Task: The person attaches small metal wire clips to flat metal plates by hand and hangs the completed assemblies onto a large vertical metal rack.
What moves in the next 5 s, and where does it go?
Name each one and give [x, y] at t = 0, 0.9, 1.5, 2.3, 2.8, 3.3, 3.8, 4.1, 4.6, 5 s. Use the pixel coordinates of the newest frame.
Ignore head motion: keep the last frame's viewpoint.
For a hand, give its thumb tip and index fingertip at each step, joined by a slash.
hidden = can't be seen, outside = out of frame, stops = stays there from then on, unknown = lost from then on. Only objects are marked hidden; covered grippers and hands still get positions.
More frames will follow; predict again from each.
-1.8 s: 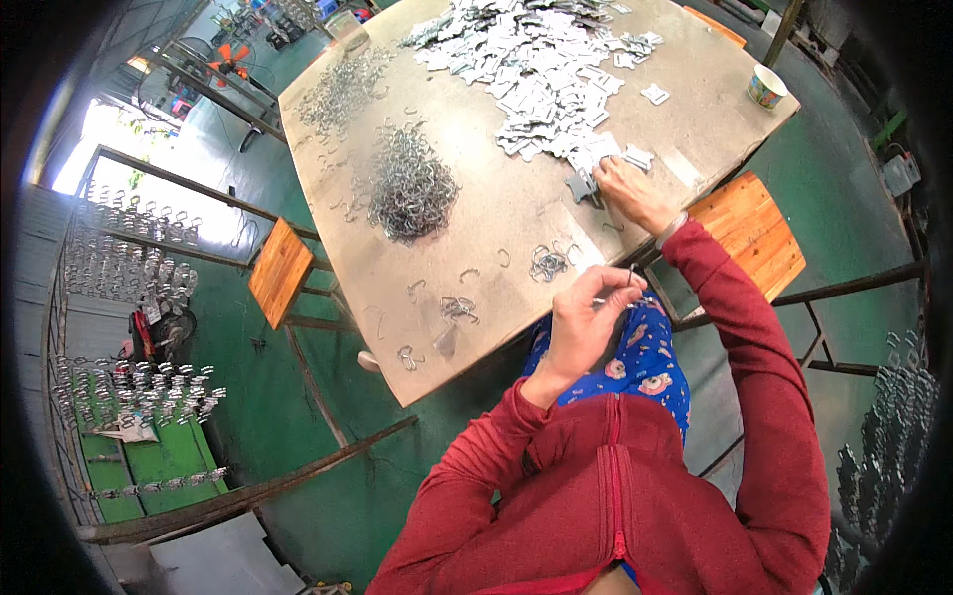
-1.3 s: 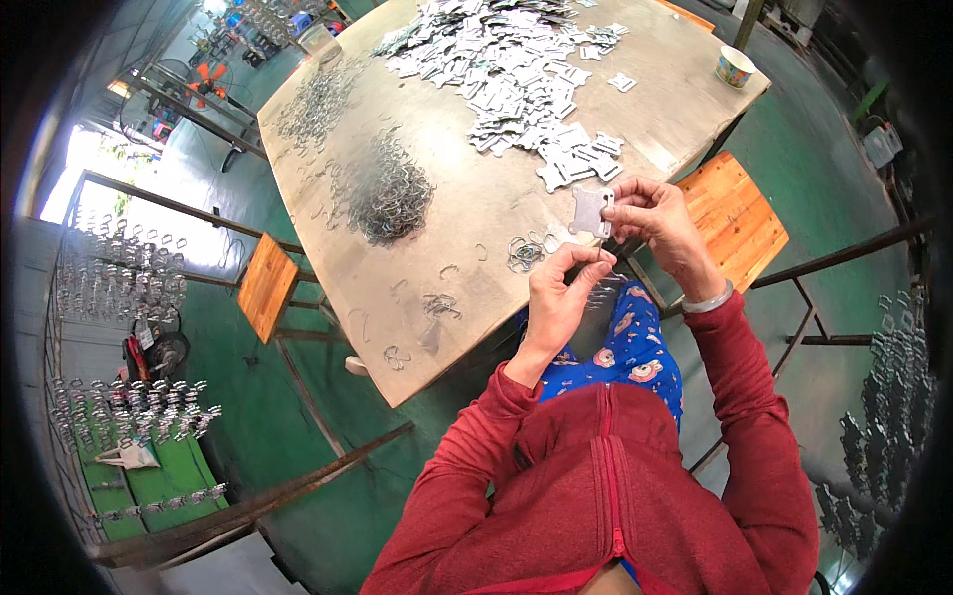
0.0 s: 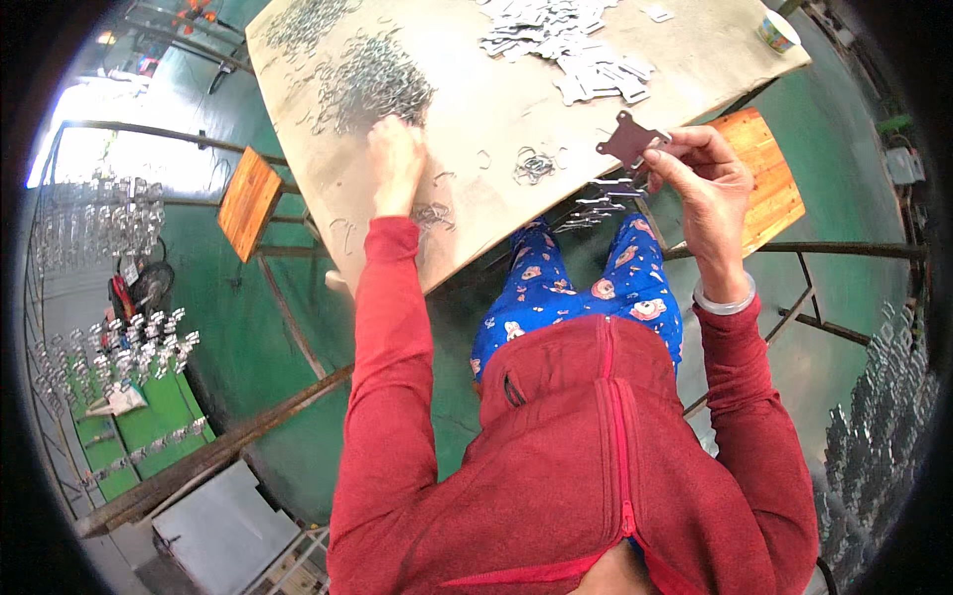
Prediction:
chain of hooked metal plates: [603, 204] [607, 229] [608, 229] [737, 353] hidden hidden hidden hidden hidden hidden
flat metal plate: [630, 141] [631, 178] [616, 193] [793, 216] hidden hidden hidden hidden hidden hidden
wire hook: hidden [455, 119] [593, 161] hidden hidden hidden hidden hidden hidden hidden
left hand: [404, 132]/[396, 133] [456, 129]/[457, 125] [602, 181]/[605, 175] [774, 224]/[790, 227] [781, 204]/[789, 198] [609, 207]/[613, 204] [587, 207]/[595, 199] [582, 193]/[587, 191] [584, 194]/[589, 193] [588, 197]/[594, 196]
right hand: [652, 153]/[660, 137] [650, 187]/[659, 174] [634, 204]/[644, 190] [759, 253]/[793, 228] unknown

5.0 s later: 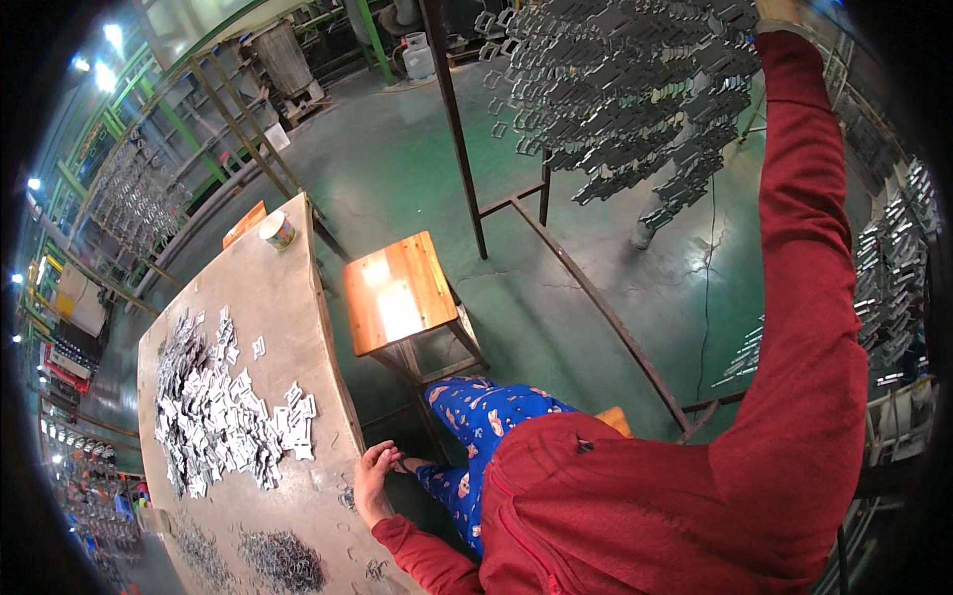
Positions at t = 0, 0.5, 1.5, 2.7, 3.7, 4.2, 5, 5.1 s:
flat metal plate: hidden hidden hidden [321, 387] [370, 362] [365, 446] [375, 462] [374, 464]
wire hook: hidden hidden hidden hidden hidden [330, 476] [356, 458] [355, 458]
left hand: [388, 449]/[391, 442] [387, 450]/[389, 442] [394, 446]/[394, 439] [313, 552]/[307, 549] [318, 533]/[313, 532] [331, 483]/[334, 477] [353, 461]/[356, 457] [355, 464]/[357, 461]

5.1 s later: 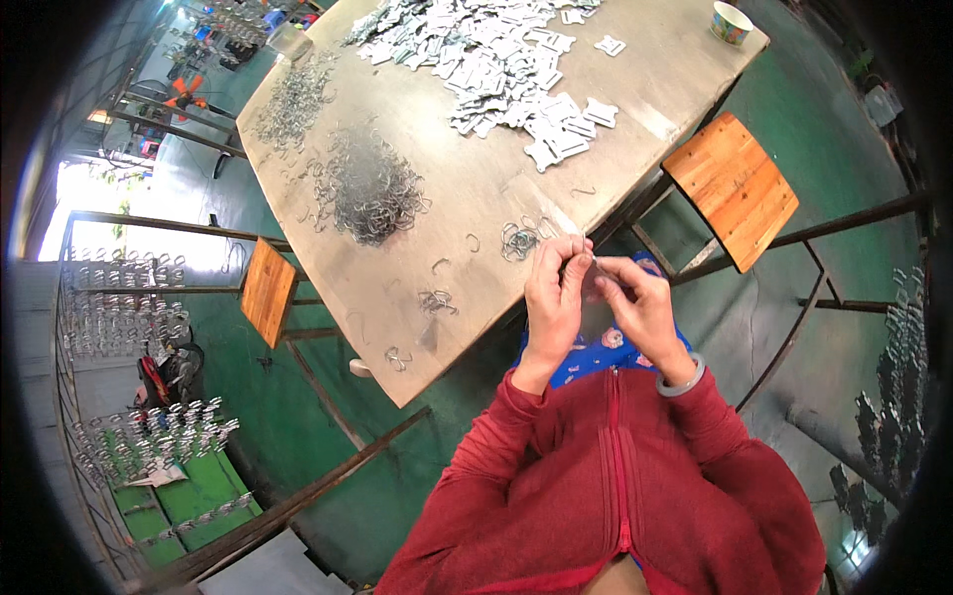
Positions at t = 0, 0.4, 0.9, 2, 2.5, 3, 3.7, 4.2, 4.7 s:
flat metal plate: [593, 277] [592, 281] [585, 283] [573, 272] [577, 276] [580, 289] hidden hidden hidden
flat metal plate: hidden hidden [568, 137] [581, 236] [587, 243] [583, 263] [585, 277] hidden hidden
flat metal plate: [542, 153] [542, 153] [542, 153] [542, 153] [542, 153] [542, 153] [542, 153] [539, 158] [559, 212]
wire hook: [590, 251] [582, 275] [573, 272] hidden hidden hidden hidden hidden hidden
wire hook: hidden hidden hidden hidden [406, 173] [558, 235] [568, 248] [555, 251] [575, 241]
left hand: [584, 255]/[585, 253] [573, 276]/[571, 275] [562, 278]/[560, 274] [441, 214]/[442, 206] [417, 193]/[416, 187] [552, 254]/[557, 245] [568, 262]/[571, 257] [570, 275]/[572, 272] [578, 258]/[575, 251]
right hand: [600, 280]/[594, 264] [606, 177]/[621, 193] [570, 148]/[583, 139] [600, 240]/[603, 219] [602, 247]/[606, 229] [602, 268]/[602, 252] [612, 240]/[602, 236] [542, 159]/[544, 146] [574, 211]/[576, 206]

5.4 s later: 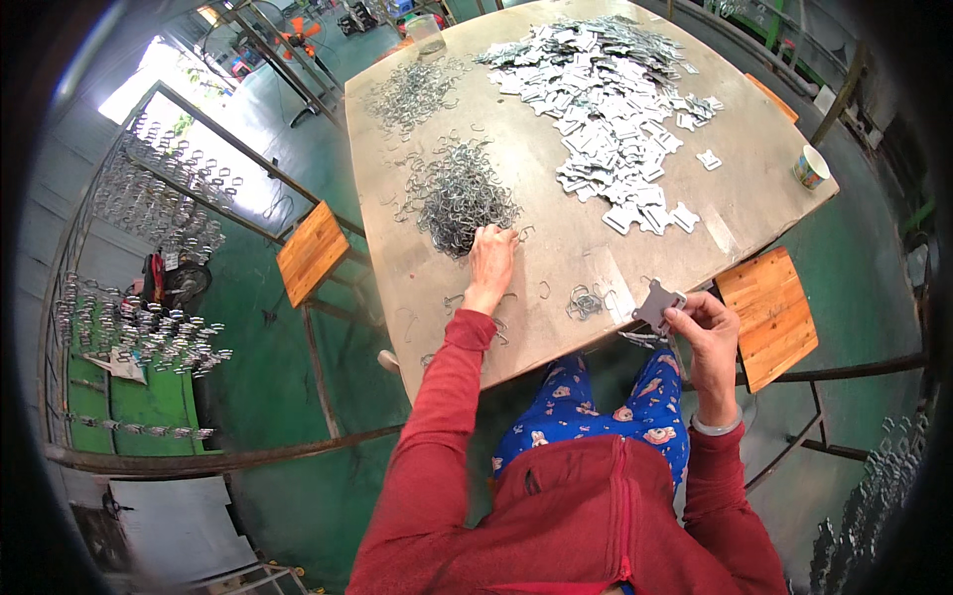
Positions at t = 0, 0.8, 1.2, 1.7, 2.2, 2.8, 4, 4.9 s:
flat metal plate: [658, 306] [651, 335] [653, 337] [657, 335] hidden hidden hidden hidden
flat metal plate: [619, 219] [619, 219] [619, 219] [619, 219] [620, 213] [655, 281] [640, 326] [657, 346]
wire hook: [523, 234] [639, 308] [644, 327] [644, 318] [625, 344] [636, 317] hidden hidden
left hand: [518, 242]/[516, 234] [632, 318]/[637, 310] [633, 324]/[639, 318] [640, 325]/[647, 323] [618, 349]/[625, 344] [629, 331]/[633, 325] [531, 233]/[527, 230] [647, 326]/[650, 326]
right hand: [668, 311]/[674, 306] [660, 340]/[662, 334] [662, 342]/[664, 337] [673, 330]/[672, 313] [611, 222]/[635, 220] [658, 285]/[663, 267] [652, 330]/[655, 314] [655, 350]/[657, 335]

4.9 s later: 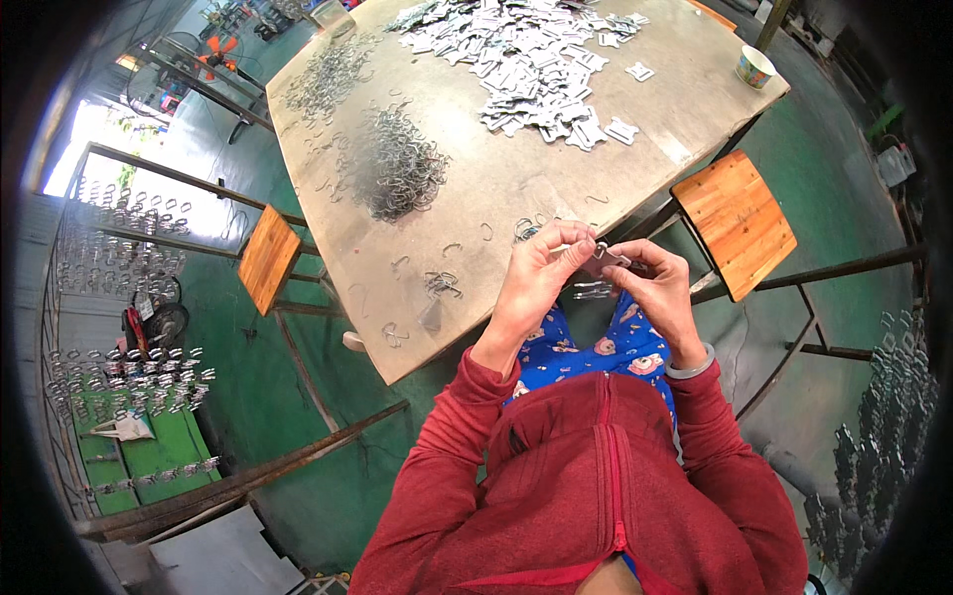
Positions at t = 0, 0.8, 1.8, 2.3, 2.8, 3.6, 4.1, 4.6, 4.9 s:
flat metal plate: [600, 262] [609, 240] hidden hidden hidden hidden hidden hidden hidden
flat metal plate: [621, 131] [621, 131] [629, 138] [600, 205] [607, 217] [594, 231] [601, 252] [600, 257] [608, 257]
wire hook: [599, 247] [598, 237] [615, 272] [614, 245] hidden hidden hidden hidden hidden
wire hook: hidden hidden hidden hidden hidden hidden [571, 224] [590, 239] [602, 252]
left hand: [590, 244]/[596, 244] [592, 247]/[595, 242] [609, 283]/[612, 275] [607, 265]/[609, 259] [611, 261]/[609, 254] [434, 216]/[431, 214] [561, 229]/[567, 223] [580, 238]/[584, 234] [594, 255]/[593, 249]
right hand: [609, 269]/[608, 253] [643, 209]/[633, 202] [631, 145]/[630, 120] [616, 206]/[611, 187] [624, 220]/[625, 197] [619, 233]/[619, 210] [617, 256]/[617, 234] [615, 266]/[617, 253] [638, 239]/[632, 225]

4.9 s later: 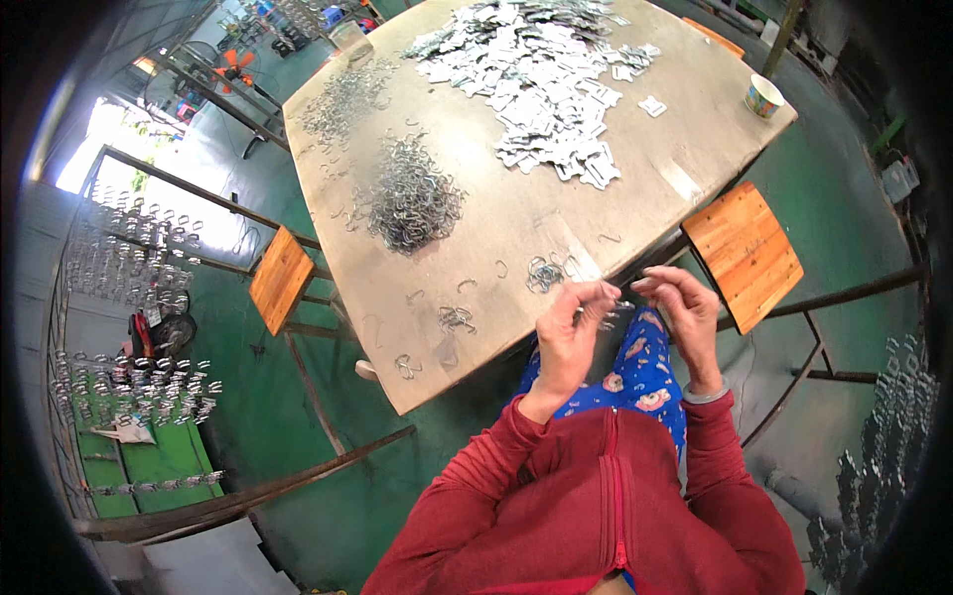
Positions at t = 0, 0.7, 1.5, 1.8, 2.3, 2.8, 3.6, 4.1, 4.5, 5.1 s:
flat metal plate: hidden [634, 166] [605, 261] [607, 274] [610, 278] [612, 288] [615, 290] [634, 287] hidden hidden
flat metal plate: hidden hidden [594, 179] [594, 179] [594, 179] [594, 179] [594, 179] [594, 179] [601, 181] [607, 229]
wire hook: hidden hidden hidden hidden [458, 226] [498, 214] [598, 265] [622, 276] [645, 313] [618, 276]
left hand: [606, 300]/[605, 294] [613, 316]/[606, 309] [613, 310]/[610, 304] [615, 316]/[611, 310] [463, 234]/[461, 234] [496, 226]/[494, 225] [597, 280]/[599, 275] [616, 283]/[617, 278] [634, 319]/[631, 314] [613, 292]/[614, 287]
right hand: [649, 284]/[643, 269] [632, 173]/[631, 158] [623, 270]/[626, 242] [624, 275]/[623, 251] [629, 273]/[628, 262] [630, 284]/[630, 274] [634, 294]/[635, 280] [652, 278]/[645, 267] [603, 187]/[616, 175] [620, 225]/[628, 213]

